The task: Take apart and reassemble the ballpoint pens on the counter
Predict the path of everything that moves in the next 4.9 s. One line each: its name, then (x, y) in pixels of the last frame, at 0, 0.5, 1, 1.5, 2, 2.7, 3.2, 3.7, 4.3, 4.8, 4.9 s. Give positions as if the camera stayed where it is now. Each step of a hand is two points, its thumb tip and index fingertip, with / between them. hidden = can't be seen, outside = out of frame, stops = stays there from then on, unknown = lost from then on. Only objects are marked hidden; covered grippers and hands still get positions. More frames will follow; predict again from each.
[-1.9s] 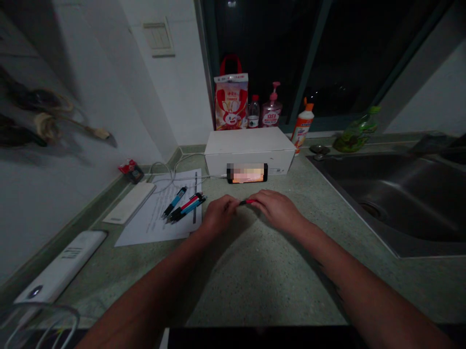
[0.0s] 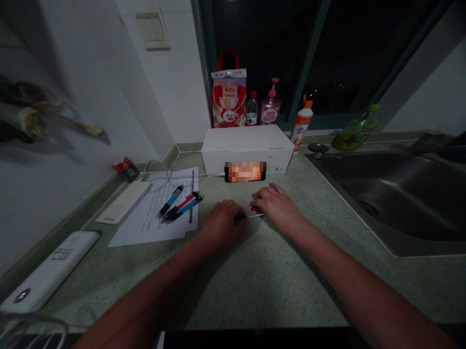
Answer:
black pen grip section: (240, 218) (242, 221) (240, 214) (235, 217) (236, 216) (236, 219) (240, 213) (247, 206) stops
left hand: (243, 220)/(246, 219) (244, 223)/(247, 222) (243, 216)/(245, 216) (238, 218)/(240, 218) (238, 214)/(241, 216) (233, 215)/(230, 215) (237, 219)/(241, 217) (237, 207)/(242, 211) stops
right hand: (257, 206)/(253, 207) (258, 203)/(256, 202) (250, 212)/(248, 212) (265, 206)/(264, 210) (266, 212)/(263, 215) (262, 213)/(259, 213) (247, 216)/(243, 214) (249, 209)/(248, 210) (248, 205)/(247, 212) (250, 210)/(246, 208) (250, 209)/(246, 207)

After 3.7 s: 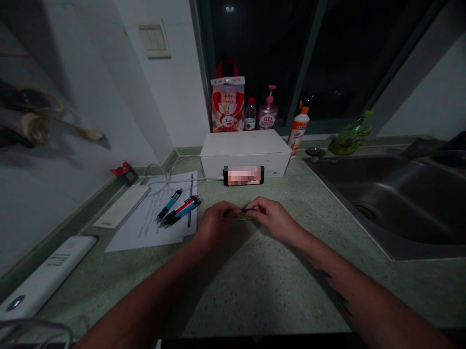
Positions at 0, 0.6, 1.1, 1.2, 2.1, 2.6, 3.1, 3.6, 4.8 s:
black pen grip section: (245, 210) (245, 212) (248, 211) (248, 211) (253, 226) (249, 213) (248, 210) (249, 210) (255, 233)
right hand: (247, 213)/(246, 214) (246, 209)/(246, 216) (248, 214)/(244, 212) (248, 213)/(245, 211) (250, 228)/(251, 226) (247, 218)/(249, 215) (248, 212)/(246, 211) (248, 212)/(247, 208) (262, 216)/(261, 219)

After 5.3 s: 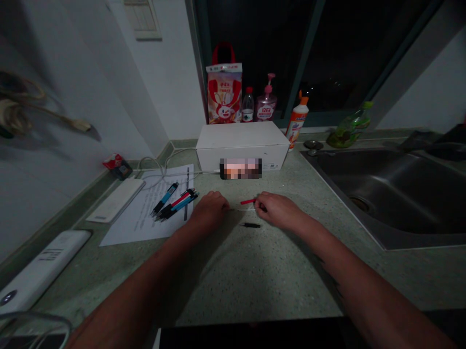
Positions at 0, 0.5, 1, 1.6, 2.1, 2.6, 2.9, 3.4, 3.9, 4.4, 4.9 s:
red ballpoint pen: (248, 202) (248, 202) (245, 203) (248, 202) (247, 206) (246, 205) (253, 199) (257, 198) (250, 204) (254, 194) (253, 196)
black pen grip section: (252, 225) (252, 225) (252, 225) (252, 225) (252, 225) (252, 225) (252, 225) (252, 225) (252, 225) (252, 225) (224, 194)
thin white ink refill: (242, 209) (246, 212) (247, 211) (248, 212) (246, 212) (245, 212) (249, 213) (237, 201) (239, 205) (239, 192) (237, 196)
left hand: (225, 207)/(227, 211) (234, 210)/(236, 213) (239, 209)/(242, 209) (239, 207)/(241, 210) (236, 207)/(238, 211) (236, 205)/(239, 207) (238, 211)/(238, 210) (222, 201)/(224, 205) (231, 204)/(231, 205) (251, 226)/(251, 225) (223, 195)/(226, 195)
right hand: (259, 208)/(258, 211) (256, 209)/(256, 212) (251, 207)/(251, 209) (252, 202)/(250, 202) (252, 205)/(252, 206) (251, 206)/(248, 206) (254, 201)/(252, 200) (260, 200)/(257, 199) (253, 205)/(251, 204) (256, 198)/(251, 195) (256, 200)/(250, 197)

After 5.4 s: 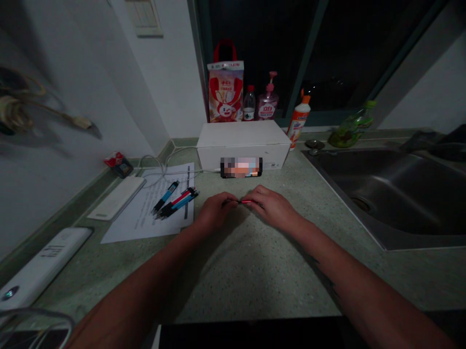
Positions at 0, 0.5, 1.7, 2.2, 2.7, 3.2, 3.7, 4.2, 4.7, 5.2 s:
left hand: (235, 203)/(239, 204) (235, 204)/(239, 204) (234, 201)/(234, 200) (233, 202)/(233, 197) (233, 199)/(232, 207) (234, 201)/(232, 202) (232, 196)/(231, 207) (229, 198)/(232, 197) (232, 200)/(234, 203) (235, 205)/(237, 206)

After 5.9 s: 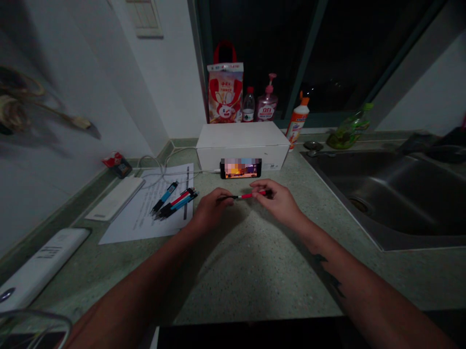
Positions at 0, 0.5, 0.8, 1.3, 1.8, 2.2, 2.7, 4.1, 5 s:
black pen grip section: (229, 197) (227, 195) (227, 196) (228, 198) (229, 201) (233, 200) (234, 200) (247, 210) (248, 210)
left hand: (231, 199)/(231, 199) (229, 199)/(231, 196) (229, 200)/(230, 198) (231, 202)/(232, 200) (231, 205)/(235, 203) (232, 200)/(233, 199) (231, 200)/(231, 199) (245, 218)/(243, 217) (245, 221)/(245, 221)
right hand: (252, 193)/(249, 186) (247, 201)/(245, 202) (248, 199)/(245, 196) (247, 207)/(243, 208) (246, 206)/(242, 206) (247, 204)/(243, 205) (248, 204)/(244, 204) (255, 183)/(259, 177) (251, 185)/(255, 181)

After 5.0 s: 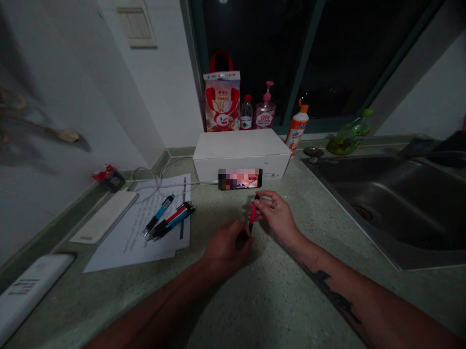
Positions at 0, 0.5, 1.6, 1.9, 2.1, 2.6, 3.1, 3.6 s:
red ballpoint pen: (253, 212) (251, 207) (276, 193) (276, 195) (278, 197) (279, 199) stops
blue ballpoint pen: (177, 221) (177, 221) (177, 221) hidden hidden hidden hidden (248, 213)
left hand: (248, 239)/(248, 239) (243, 236)/(245, 236) (223, 217)/(227, 211) (201, 208)/(199, 205) (194, 209)/(192, 211) (187, 211)/(192, 211) (230, 221)/(240, 216) (232, 222)/(237, 214)
right hand: (253, 200)/(256, 194) (248, 207)/(250, 195) (277, 198)/(277, 193) (279, 201)/(278, 194) (279, 203)/(280, 197) (280, 205)/(281, 200) (249, 222)/(240, 211) (251, 206)/(245, 213)

